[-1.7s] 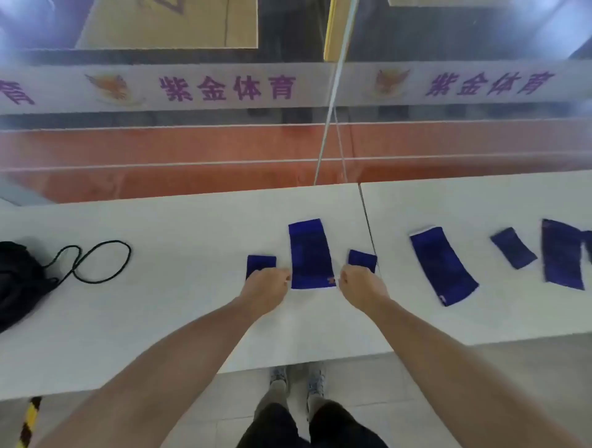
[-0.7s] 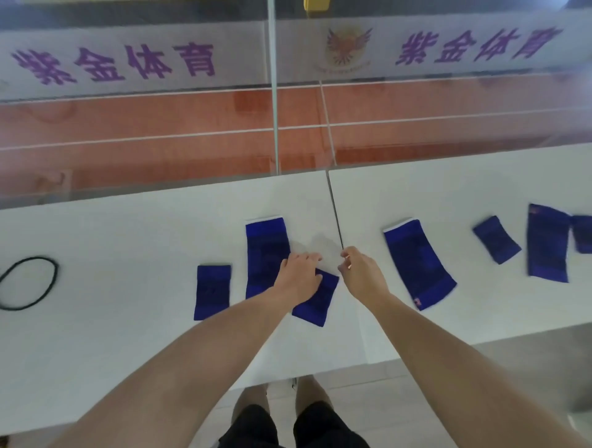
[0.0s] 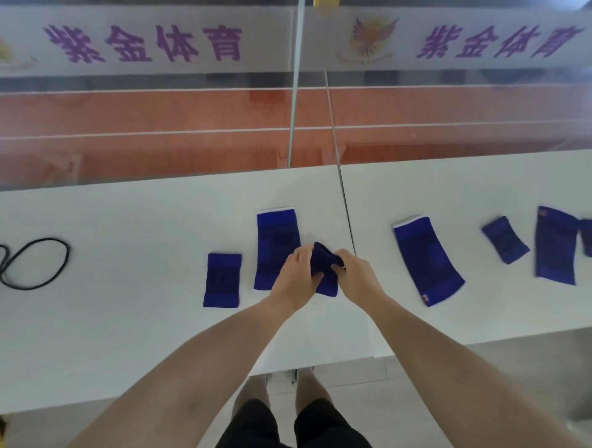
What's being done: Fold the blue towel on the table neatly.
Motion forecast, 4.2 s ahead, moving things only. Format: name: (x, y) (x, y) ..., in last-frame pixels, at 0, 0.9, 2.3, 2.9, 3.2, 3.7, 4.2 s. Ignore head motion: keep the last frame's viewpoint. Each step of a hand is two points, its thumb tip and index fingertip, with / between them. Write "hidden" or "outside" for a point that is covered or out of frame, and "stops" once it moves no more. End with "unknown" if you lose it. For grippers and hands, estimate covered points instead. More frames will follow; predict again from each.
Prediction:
small blue cloth: (325, 269) (211, 283) (222, 275) stops
large blue cloth with white trim: (427, 261) (427, 261) (424, 254) (377, 239) (324, 212) (283, 252) (281, 256)
left hand: (319, 273)/(314, 250) (205, 301)/(206, 299) (384, 287)/(386, 288) (364, 256)/(368, 260) (303, 222)/(308, 230) (262, 276)/(260, 285) (261, 286)/(255, 277)
right hand: (337, 266)/(334, 265) (237, 265)/(240, 269) (428, 291)/(427, 288) (405, 232)/(405, 236) (355, 202)/(350, 207) (309, 271)/(308, 276) (305, 278)/(306, 284)

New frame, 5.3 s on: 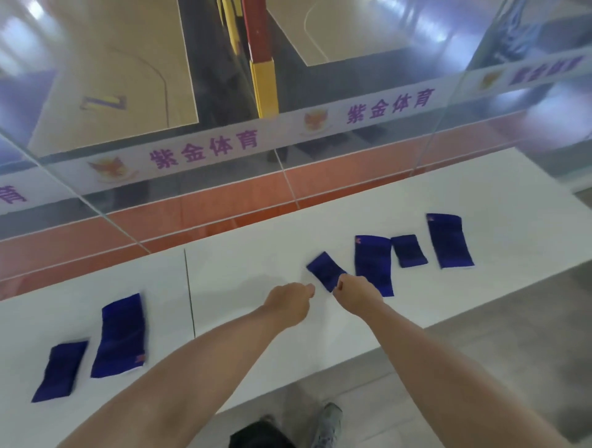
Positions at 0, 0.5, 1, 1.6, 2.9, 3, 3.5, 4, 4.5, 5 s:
small blue cloth: (326, 271) (329, 269) (328, 271) (333, 266) (312, 258) (303, 260) (231, 329) (53, 423) outside (26, 386)
small blue cloth: (409, 250) (409, 250) (405, 251) (389, 229) (311, 253) (303, 257) (227, 332) (24, 439) outside (1, 388)
left hand: (296, 296)/(307, 293) (334, 278)/(329, 270) (333, 284)/(335, 270) (332, 267)/(333, 271) (299, 262)/(301, 261) (290, 267)/(294, 264) (204, 339)/(199, 336) outside outside outside
right hand: (339, 286)/(343, 291) (380, 266)/(383, 273) (410, 252)/(412, 237) (390, 220)/(389, 220) (323, 249)/(321, 249) (312, 250)/(312, 250) (232, 313)/(234, 308) (23, 415)/(10, 414) outside (4, 365)/outside

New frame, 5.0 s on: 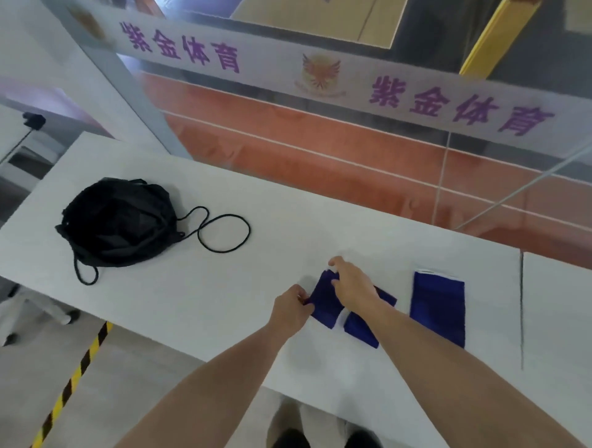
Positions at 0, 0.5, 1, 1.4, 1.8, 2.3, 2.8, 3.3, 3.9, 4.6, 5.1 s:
left hand: (307, 306)/(305, 302) (311, 292)/(308, 291) (431, 322)/(425, 327) outside outside outside outside outside outside outside outside
right hand: (336, 279)/(330, 265) (375, 294)/(374, 299) (494, 358)/(484, 357) outside outside outside outside outside outside outside outside

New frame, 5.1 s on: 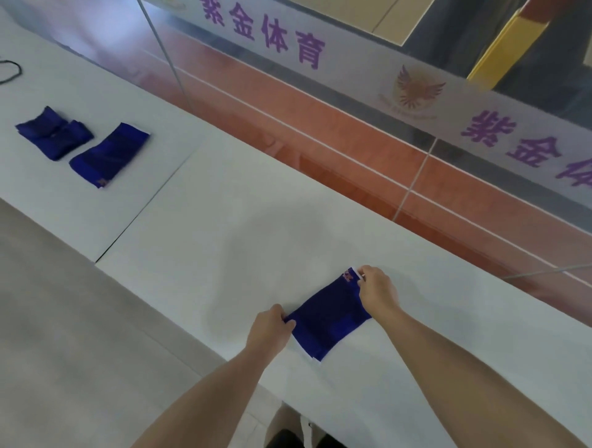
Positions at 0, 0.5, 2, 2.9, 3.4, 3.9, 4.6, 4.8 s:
large blue cloth with white trim: hidden hidden hidden hidden hidden (170, 179) (153, 178) (151, 176)
large blue cloth with white trim: (329, 315) (334, 323) (92, 213) (125, 217) (151, 203) (171, 177) (154, 176) (152, 175)
left hand: (289, 320)/(284, 322) (299, 332)/(296, 318) (39, 222)/(38, 217) (93, 226)/(95, 221) (110, 204)/(116, 201) (152, 142)/(166, 129) (149, 149)/(160, 147) (148, 150)/(161, 147)
right hand: (365, 281)/(360, 279) (354, 291)/(354, 285) (139, 177)/(134, 168) (155, 183)/(150, 177) (191, 184)/(189, 185) (196, 205)/(193, 204) (175, 172)/(188, 170) (171, 173)/(189, 165)

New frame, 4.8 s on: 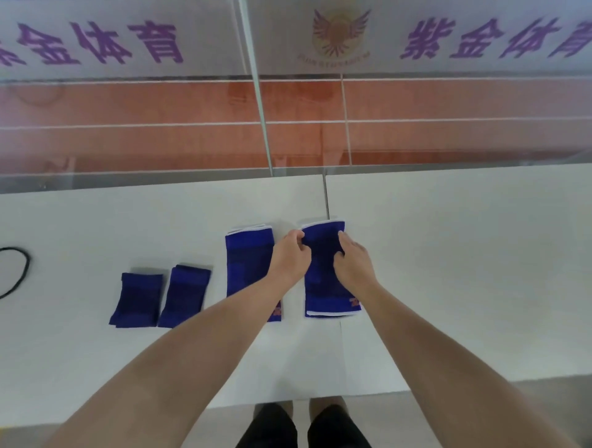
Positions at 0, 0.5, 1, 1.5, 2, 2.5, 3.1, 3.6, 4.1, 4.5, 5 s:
large blue cloth with white trim: (250, 265) (250, 265) (250, 265) (250, 265) (250, 265) (250, 265) (250, 265) (250, 265) (261, 273) stops
large blue cloth with white trim: (327, 271) (330, 270) (330, 270) (328, 269) (324, 268) (325, 277) (321, 280) (315, 280) stops
large blue cloth with white trim: (327, 269) (330, 269) (330, 268) (328, 268) (324, 268) (325, 280) (321, 281) (315, 282) stops
left hand: (301, 246)/(301, 233) (310, 232)/(304, 222) (306, 231)/(303, 221) (314, 240)/(318, 231) (316, 243)/(318, 233) (311, 299)/(316, 284) (315, 295)/(312, 270) (277, 275)/(282, 269) (242, 249)/(245, 223) (244, 246)/(245, 230) (241, 233)/(241, 239)
right hand: (343, 253)/(341, 232) (352, 254)/(351, 246) (355, 256)/(352, 246) (325, 319)/(323, 280) (324, 313)/(318, 291) (331, 344)/(326, 314) (327, 298)/(326, 267) (320, 281)/(322, 273) (238, 314)/(246, 293) (233, 316)/(244, 280) (241, 334)/(254, 302)

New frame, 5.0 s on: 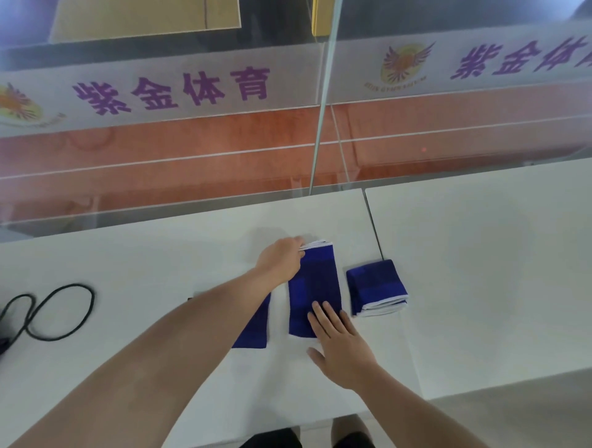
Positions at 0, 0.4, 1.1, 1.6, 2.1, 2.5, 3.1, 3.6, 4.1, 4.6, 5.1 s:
small blue cloth: (254, 328) (254, 328) (254, 328) (254, 328) (246, 320) (250, 315) (258, 319) (259, 317) stops
small blue cloth: hidden hidden hidden hidden (247, 322) (251, 317) (258, 319) (259, 317) (251, 316) stops
left hand: (299, 249)/(298, 254) (309, 269)/(316, 258) (305, 314)/(311, 295) (305, 305)/(307, 280) (239, 289)/(249, 275) (246, 297)/(248, 285) (253, 334)/(254, 314) (251, 334)/(254, 308) (224, 325)/(232, 311) (202, 320)/(205, 294) (188, 314)/(196, 305)
right hand: (311, 347)/(315, 315) (327, 359)/(327, 326) (338, 324)/(332, 309) (319, 307)/(317, 283) (256, 342)/(259, 339) (255, 356)/(249, 325) (262, 358)/(252, 325) (276, 340)/(270, 323) (261, 337)/(259, 316) (211, 368)/(205, 336) (206, 377)/(206, 340)

